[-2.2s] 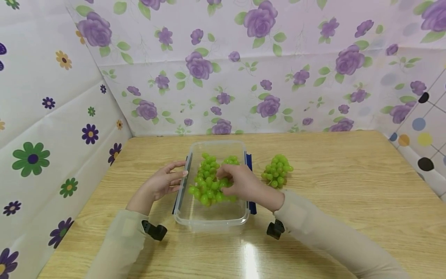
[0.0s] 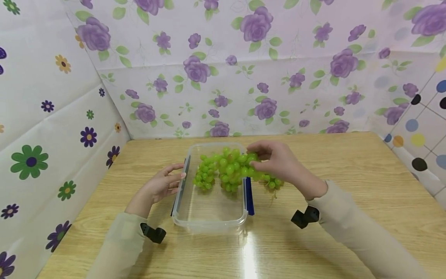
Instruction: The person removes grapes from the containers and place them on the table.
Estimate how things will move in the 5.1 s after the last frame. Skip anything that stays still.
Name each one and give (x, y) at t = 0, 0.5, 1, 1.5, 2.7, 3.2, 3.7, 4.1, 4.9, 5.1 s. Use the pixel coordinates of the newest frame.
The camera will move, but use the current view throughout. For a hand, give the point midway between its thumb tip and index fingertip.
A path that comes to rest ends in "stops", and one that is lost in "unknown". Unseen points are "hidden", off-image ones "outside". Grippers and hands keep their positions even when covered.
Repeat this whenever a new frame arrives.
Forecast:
large green grape bunch: (237, 165) (250, 165) (265, 174) (270, 181) (277, 197) (276, 206) (276, 208) stops
right hand: (245, 157) (260, 159) (270, 167) (275, 175) (282, 191) (279, 199) (277, 201) (275, 203) (275, 195) (269, 193)

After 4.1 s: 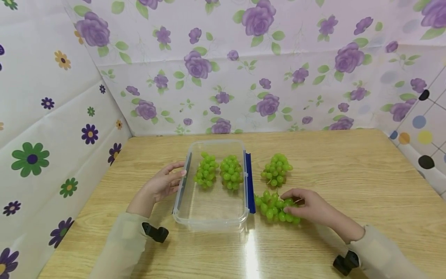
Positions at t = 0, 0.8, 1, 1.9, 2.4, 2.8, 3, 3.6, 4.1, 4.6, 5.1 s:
right hand: (277, 202) (277, 194) (271, 191) (249, 185) (245, 182) (241, 181) (240, 180) (235, 176) (232, 175) (230, 176) (227, 180)

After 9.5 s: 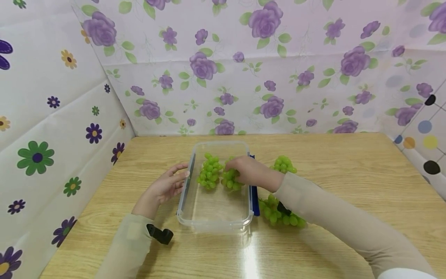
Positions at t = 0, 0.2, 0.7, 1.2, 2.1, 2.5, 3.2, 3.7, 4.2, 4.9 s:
green grape bunch with leaf: (232, 178) (232, 179) (230, 182) (227, 184) (223, 186) (223, 184) (226, 182) (234, 179) (242, 174) (257, 170)
right hand: (229, 173) (228, 174) (227, 178) (226, 177) (221, 179) (222, 176) (227, 171) (236, 167) (247, 163) (263, 160)

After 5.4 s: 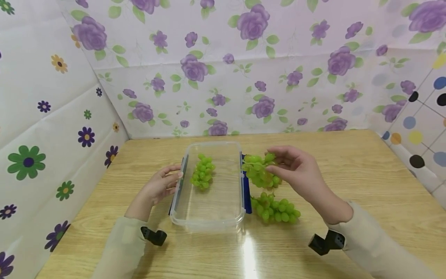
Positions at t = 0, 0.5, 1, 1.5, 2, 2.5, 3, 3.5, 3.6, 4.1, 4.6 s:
green grape bunch with leaf: (259, 170) (270, 171) (283, 173) (294, 177) (299, 182) (301, 183) (300, 179) (303, 176) (304, 175) (304, 172) (302, 170)
right hand: (263, 159) (275, 163) (290, 164) (301, 168) (306, 174) (307, 175) (307, 169) (309, 164) (309, 163) (309, 159) (306, 157)

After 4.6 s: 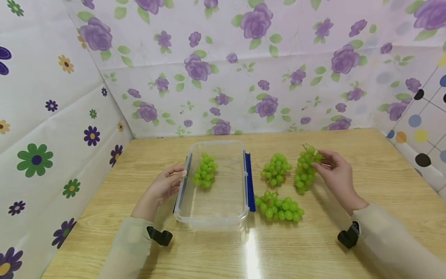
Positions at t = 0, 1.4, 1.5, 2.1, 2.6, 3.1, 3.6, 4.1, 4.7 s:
right hand: (310, 156) (306, 156) (306, 157) (301, 155) (286, 154) (265, 154) (246, 152) (227, 156) (213, 163)

